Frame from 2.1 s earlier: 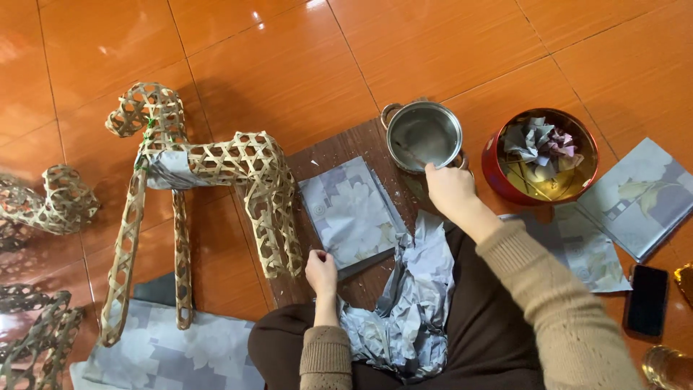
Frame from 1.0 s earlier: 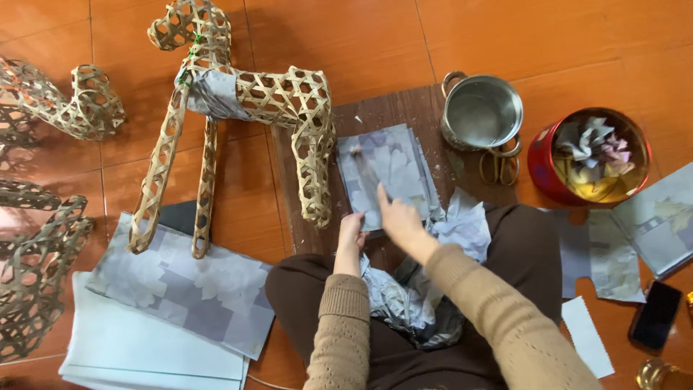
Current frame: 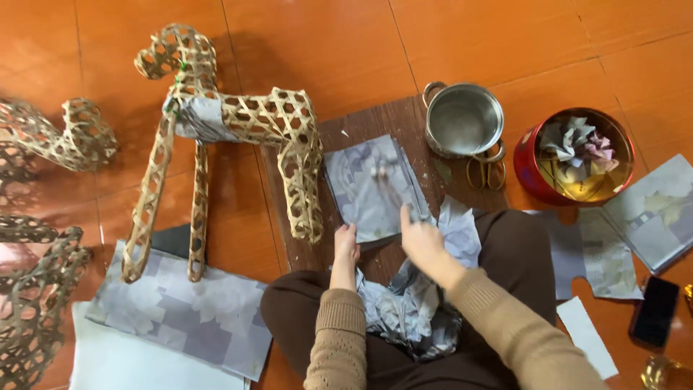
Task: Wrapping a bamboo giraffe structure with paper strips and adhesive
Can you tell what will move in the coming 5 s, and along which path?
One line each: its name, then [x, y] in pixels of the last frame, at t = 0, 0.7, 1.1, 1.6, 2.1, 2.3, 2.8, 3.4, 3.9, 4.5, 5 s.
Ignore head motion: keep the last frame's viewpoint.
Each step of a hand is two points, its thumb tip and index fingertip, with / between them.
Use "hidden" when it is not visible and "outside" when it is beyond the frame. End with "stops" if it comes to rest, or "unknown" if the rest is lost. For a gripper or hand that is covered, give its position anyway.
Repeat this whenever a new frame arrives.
pair of glue-tipped applicator sticks: [392, 195] [456, 143] [438, 202] [353, 200] [422, 235] [404, 181] [418, 166] [481, 150] stops
grey floral paper sheet: [370, 188] [372, 186] [372, 189] [375, 186] [372, 190] [370, 190] [372, 189] [365, 176] [416, 171] [403, 227] [458, 281]
left hand: [357, 217]/[349, 218] [358, 220]/[336, 217] [363, 218]/[361, 218] [362, 223]/[358, 220] [357, 221]/[356, 221] [355, 223]/[354, 223] [357, 221]/[356, 221] [363, 208]/[365, 208] [367, 215]/[370, 207] [386, 228]/[378, 214] [303, 190]/[260, 176]
right hand: [411, 230]/[408, 207] [467, 158]/[464, 162] [452, 225]/[447, 215] [383, 235]/[367, 214] [449, 271]/[441, 250] [427, 214]/[423, 195] [431, 192]/[427, 179] [377, 221]/[368, 211] [433, 183]/[412, 183] [452, 217]/[437, 220] [477, 281]/[452, 285]

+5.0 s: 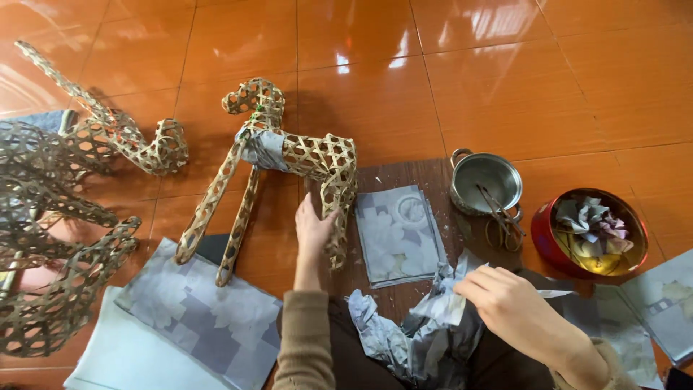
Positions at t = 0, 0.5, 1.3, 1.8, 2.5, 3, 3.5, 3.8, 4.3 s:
woven bamboo giraffe frame with green ties: [298, 154] [305, 175] [323, 192] [308, 192] [310, 198] [328, 197] stops
grey floral paper sheet: [466, 298] [424, 326] [383, 263] [371, 269] [368, 272] [386, 255] [387, 250] [391, 248] [380, 233]
left hand: [340, 209]/[306, 193] [362, 236]/[358, 233] [351, 245]/[350, 244] [352, 243]/[352, 242] [353, 245]/[352, 243] [355, 246]/[354, 245] [357, 240]/[355, 240] stops
right hand: [482, 297]/[460, 297] [433, 320]/[440, 309] [365, 184]/[367, 177] [311, 176]/[315, 176] [313, 180]/[313, 180] [379, 169]/[380, 170] [393, 193]/[399, 196] [395, 192]/[403, 192] [368, 225]/[390, 201]

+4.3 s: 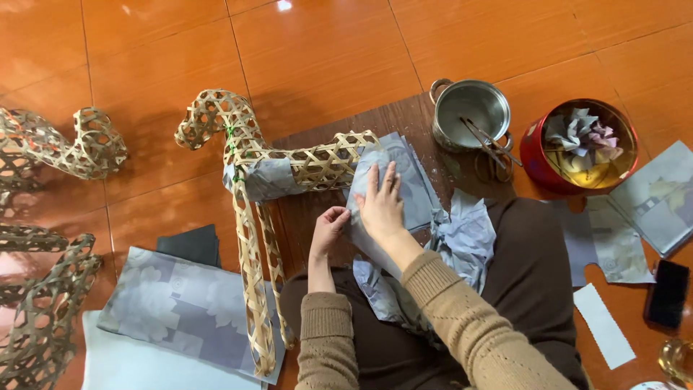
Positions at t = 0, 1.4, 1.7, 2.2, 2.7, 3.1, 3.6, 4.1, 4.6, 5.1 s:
woven bamboo giraffe frame with green ties: [305, 170] [306, 170] [306, 168] [305, 170] [304, 169] [306, 171] [306, 168] [272, 159] [225, 145] [225, 145]
pair of glue-tipped applicator sticks: [489, 144] [489, 144] [489, 144] [489, 144] [489, 144] [489, 144] [489, 144] [489, 144] [462, 135] [468, 149]
grey floral paper sheet: [370, 200] [379, 185] [381, 193] [384, 202] [385, 205] [383, 193] [384, 194] [349, 180] [290, 172] [290, 172]
grey floral paper sheet with small ring motif: [412, 179] [412, 179] [412, 179] [412, 179] [412, 179] [412, 179] [412, 179] [412, 179] [412, 179] [387, 187]
left hand: [350, 212]/[349, 212] [393, 191]/[365, 181] [391, 191]/[389, 193] [391, 193]/[392, 196] [390, 194]/[391, 196] [377, 204]/[393, 209] [367, 195]/[391, 197] [356, 190]/[338, 183] [351, 192]/[344, 180] [372, 231]/[361, 233]
right hand: [356, 196]/[375, 165] [385, 192]/[391, 187] [387, 221]/[390, 213] [404, 156]/[406, 143] [415, 207]/[415, 205] [389, 213]/[388, 209] [389, 230]/[396, 202] [393, 215]/[396, 183] [477, 155]/[476, 145] [476, 179]/[469, 170]

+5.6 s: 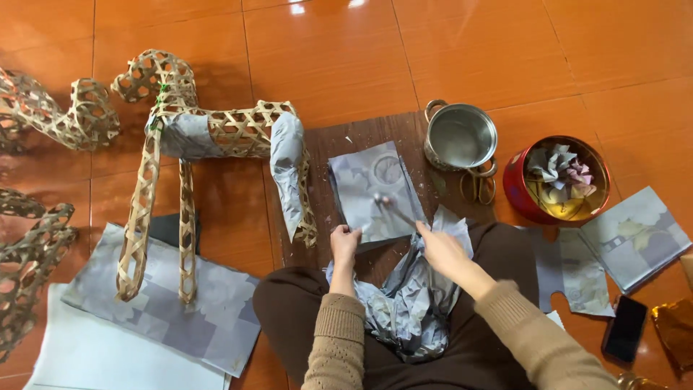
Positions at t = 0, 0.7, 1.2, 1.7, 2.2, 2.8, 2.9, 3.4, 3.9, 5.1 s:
pair of glue-tipped applicator sticks: [401, 214] [384, 251] [424, 215] [357, 186] [414, 175] [364, 185] [380, 225] [408, 173] [466, 155] [474, 158]
grey floral paper sheet with small ring motif: [374, 193] [374, 190] [377, 191] [377, 190] [374, 193] [374, 188] [375, 190] [378, 192] [382, 178] [476, 187]
left hand: [362, 232]/[354, 230] [357, 222]/[359, 225] [357, 224]/[357, 224] [354, 227]/[355, 228] [355, 224]/[356, 225] [359, 222]/[358, 224] [355, 217]/[357, 221] [359, 224]/[360, 225] [362, 209]/[363, 212] [248, 250]/[260, 236]
right hand: [428, 245]/[415, 225] [411, 287]/[405, 271] [441, 251]/[442, 236] [378, 217]/[376, 200] [430, 199]/[423, 191] [385, 212]/[380, 195] [399, 252]/[395, 236] [425, 201]/[425, 195] [478, 175]/[486, 182] [541, 185]/[535, 185]

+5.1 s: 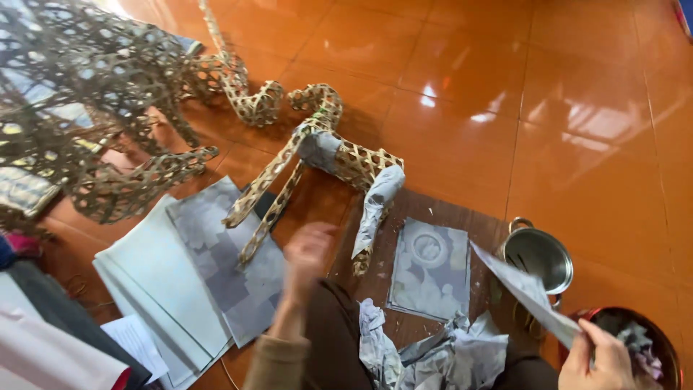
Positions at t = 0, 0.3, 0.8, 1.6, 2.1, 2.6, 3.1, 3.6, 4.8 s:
woven bamboo giraffe frame with green ties: [349, 163] [351, 164] [405, 161] [380, 187] stops
grey floral paper sheet with small ring motif: [525, 292] [520, 335] outside [346, 214] [329, 201] [341, 186] [338, 200] [340, 197] [376, 171]
left hand: [322, 241]/[336, 236] [241, 208]/[248, 207] [415, 217]/[422, 217] [310, 245]/[322, 238] [333, 199]/[328, 183] [332, 204]/[332, 188] [332, 201]/[333, 184] [334, 206]/[327, 206] [340, 205]/[322, 202]
right hand: [588, 323]/[582, 320] [553, 340]/[552, 332] [549, 378]/[541, 367] [332, 193]/[341, 195] [333, 182]/[338, 183] [327, 220]/[335, 197] [330, 224]/[341, 221] [334, 215]/[341, 218] [377, 216]/[360, 212]

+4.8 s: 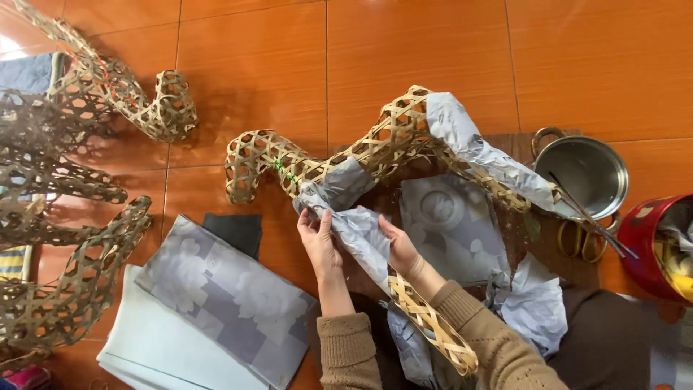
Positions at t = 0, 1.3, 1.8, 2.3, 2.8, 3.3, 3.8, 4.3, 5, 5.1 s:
woven bamboo giraffe frame with green ties: [370, 165] [370, 173] [372, 171] [331, 123] [271, 88] [289, 158] stops
pair of glue-tipped applicator sticks: [591, 220] [591, 220] [591, 220] [591, 220] [567, 202] [568, 195] [571, 229] [489, 258] [459, 311] [496, 306]
grey floral paper sheet with small ring motif: [357, 236] [333, 361] [337, 321] outside stops
left hand: [327, 209]/[305, 209] [358, 222]/[348, 222] [314, 226]/[343, 218] [344, 268]/[349, 238] [390, 264]/[376, 219] [358, 237]/[365, 222] [422, 277]/[412, 275] [416, 272]/[415, 268] [421, 261]/[414, 259] [419, 261]/[410, 254]
right hand: [377, 210]/[355, 211] [377, 322]/[380, 272] [390, 323]/[389, 272] [421, 369]/[392, 255] [573, 227]/[571, 229] [579, 222]/[593, 219] [581, 270]/[570, 256] [533, 300]/[513, 277] [491, 370]/[477, 335] [523, 364]/[517, 337]

